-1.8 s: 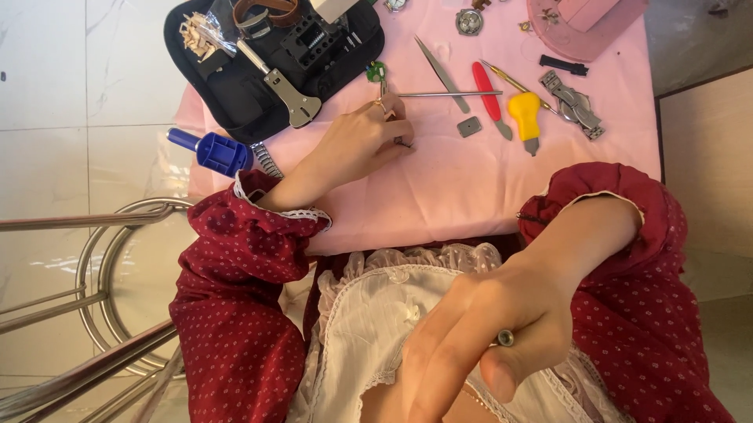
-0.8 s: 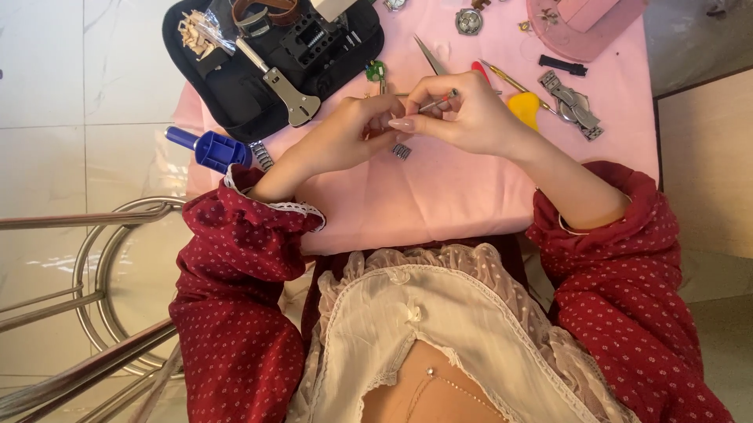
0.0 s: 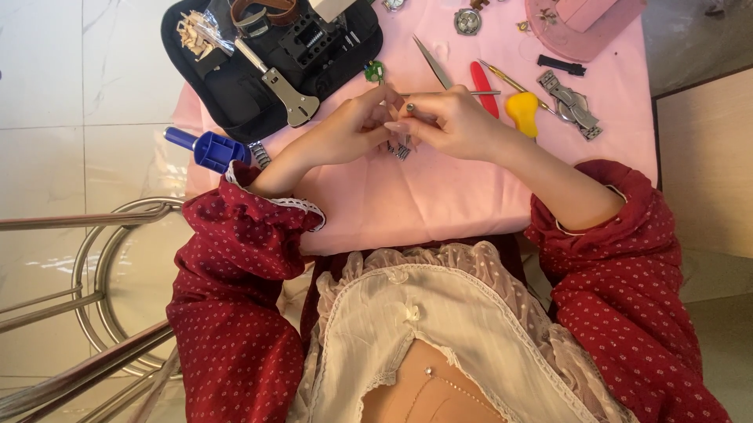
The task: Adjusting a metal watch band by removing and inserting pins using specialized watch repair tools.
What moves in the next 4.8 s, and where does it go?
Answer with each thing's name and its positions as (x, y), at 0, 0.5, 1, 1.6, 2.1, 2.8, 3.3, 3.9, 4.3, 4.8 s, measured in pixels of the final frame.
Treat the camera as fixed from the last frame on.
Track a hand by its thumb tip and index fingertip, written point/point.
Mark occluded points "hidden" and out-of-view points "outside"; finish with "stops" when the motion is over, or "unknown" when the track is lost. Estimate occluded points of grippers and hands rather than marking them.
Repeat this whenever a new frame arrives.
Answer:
left hand: (397, 130)/(409, 113) (392, 134)/(403, 120) (395, 144)/(399, 132) (397, 145)/(411, 118) (399, 166)/(409, 101) (397, 159)/(403, 89) (389, 149)/(392, 91) (388, 151)/(394, 108) (391, 152)/(394, 108) (399, 143)/(396, 105)
right hand: (398, 124)/(406, 129) (391, 123)/(401, 128) (386, 132)/(397, 133) (394, 116)/(415, 118) (394, 117)/(412, 126) (398, 112)/(406, 90) (400, 91)/(407, 81) (404, 95)/(396, 78) stops

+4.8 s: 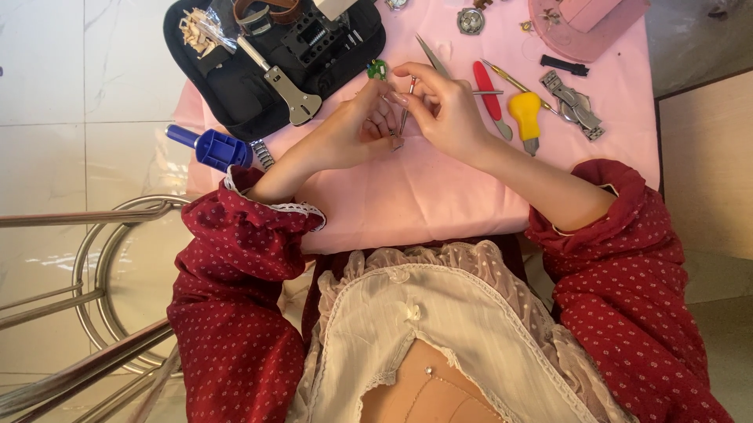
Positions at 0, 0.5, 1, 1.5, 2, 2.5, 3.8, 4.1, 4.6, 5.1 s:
steel pin punch: (407, 106) hidden hidden hidden (389, 108) stops
small watchmaker's hammer: (486, 92) (486, 92) (486, 92) (486, 92) (486, 92) (433, 101) (436, 41) (432, 52) (432, 58) (432, 60)
left hand: (401, 142)/(398, 105) (399, 135)/(396, 99) (401, 132)/(395, 120) (403, 130)/(401, 90) (400, 121)/(387, 128) (400, 120)/(384, 128) (398, 121)/(384, 128) (400, 122)/(385, 130) (399, 123)/(383, 130) (398, 123)/(378, 131)
right hand: (406, 96)/(397, 75) (389, 105)/(370, 80) (386, 106)/(373, 88) (397, 96)/(374, 80) (420, 69)/(414, 41) (458, 113)/(461, 106) (476, 37)/(472, 64) (468, 51)/(469, 79) (472, 49)/(470, 75) (477, 54)/(476, 75)

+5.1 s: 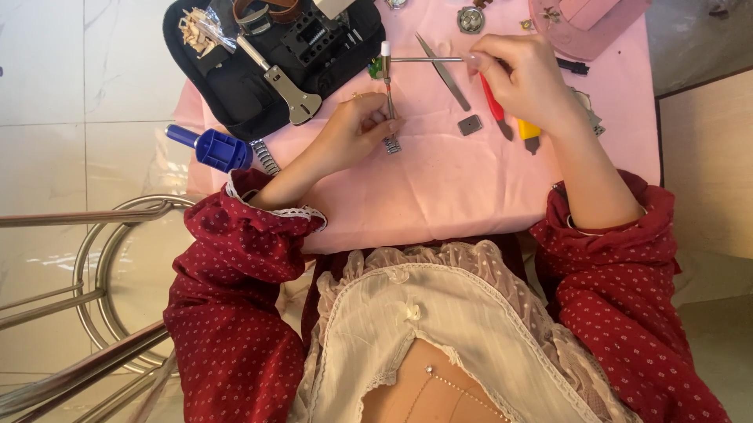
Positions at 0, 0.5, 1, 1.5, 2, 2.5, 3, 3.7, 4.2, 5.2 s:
steel pin punch: (391, 108) (392, 108) (392, 109) (392, 109) (392, 109) (399, 109) (413, 110) (421, 111) (419, 119) (412, 124)
small watchmaker's hammer: (434, 59) (439, 60) (436, 56) (432, 73) (434, 69) (401, 91) stops
left hand: (399, 122)/(379, 130) (401, 122)/(382, 130) (401, 123)/(380, 130) (403, 123)/(378, 130) (402, 124)/(378, 131) (407, 125)/(388, 134) (388, 153)/(399, 132) stops
right hand: (478, 53)/(478, 74) (479, 56)/(481, 74) (480, 54)/(476, 74) (477, 68)/(470, 89) (470, 67)/(464, 79) (414, 95)/(421, 59) (418, 92)/(404, 84) (425, 92)/(409, 83) (420, 112)/(417, 112) (415, 108)/(412, 113)

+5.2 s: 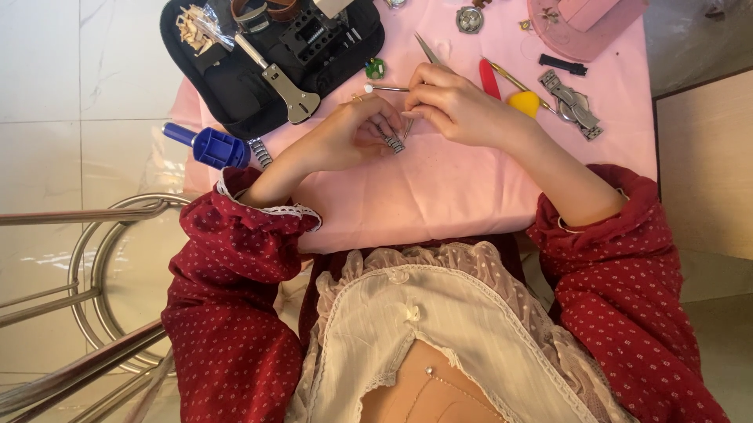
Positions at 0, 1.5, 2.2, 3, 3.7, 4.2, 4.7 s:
left hand: (387, 151)/(396, 132) (388, 151)/(400, 131) (389, 151)/(400, 130) (387, 154)/(399, 133) (387, 161)/(399, 135) (391, 167)/(398, 136) (382, 162)/(393, 138)
right hand: (414, 108)/(410, 112) (406, 126)/(413, 120) (407, 126)/(414, 122) (409, 128)/(414, 131) (408, 137)/(410, 125) (413, 135)/(416, 128) (412, 136)/(418, 130)

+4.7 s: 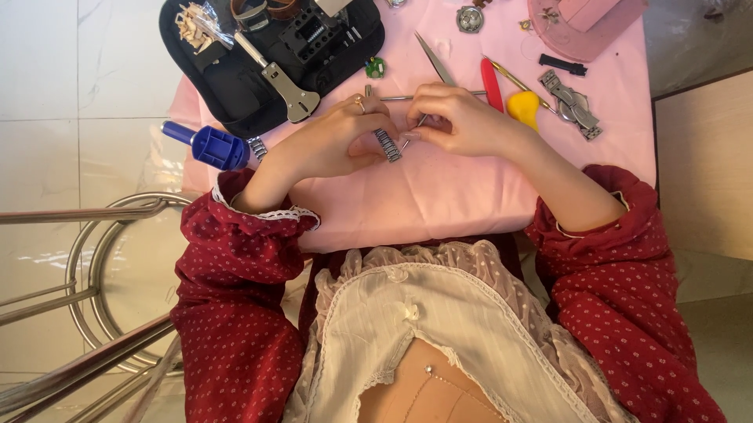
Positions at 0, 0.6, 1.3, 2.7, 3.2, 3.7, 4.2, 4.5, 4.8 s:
metal link watch band piece: (387, 145) (387, 144) (386, 147) (382, 131) stops
left hand: (382, 161)/(394, 137) (384, 163)/(391, 139) (381, 155)/(397, 149) (375, 137)/(382, 128) (376, 134)/(390, 132) (372, 136)/(394, 127) (374, 134)/(388, 132) stops
right hand: (412, 136)/(418, 129) (411, 134)/(415, 128) (412, 129)/(414, 129) (408, 109)/(412, 117) (412, 110)/(400, 109) (425, 105)/(406, 116) (403, 112)/(403, 112) (396, 117)/(404, 119) (409, 107)/(402, 110)

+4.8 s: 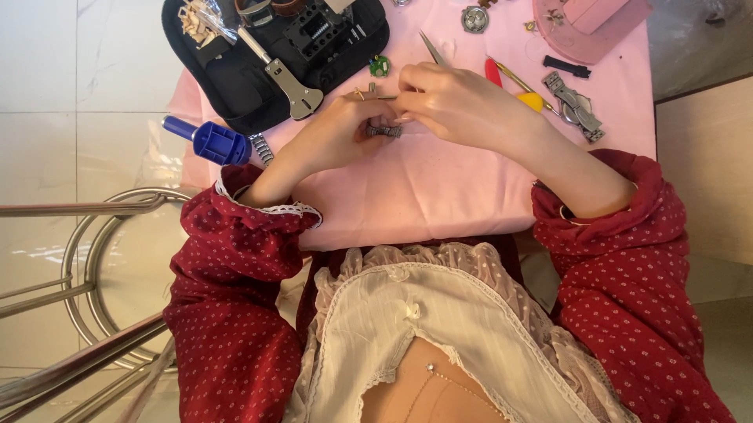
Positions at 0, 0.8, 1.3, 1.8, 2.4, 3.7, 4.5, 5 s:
left hand: (383, 135)/(394, 132) (388, 139)/(404, 132) (389, 138)/(409, 131) (384, 137)/(401, 129) (398, 141)/(405, 76) (398, 138)/(398, 61) (396, 143)/(416, 122) (402, 144)/(402, 143)
right hand: (414, 106)/(406, 109) (432, 109)/(411, 116) (433, 107)/(414, 118) (430, 110)/(419, 122) (419, 128)/(409, 129) (402, 114)/(381, 109) (399, 131)/(383, 123) (389, 130)/(372, 121)

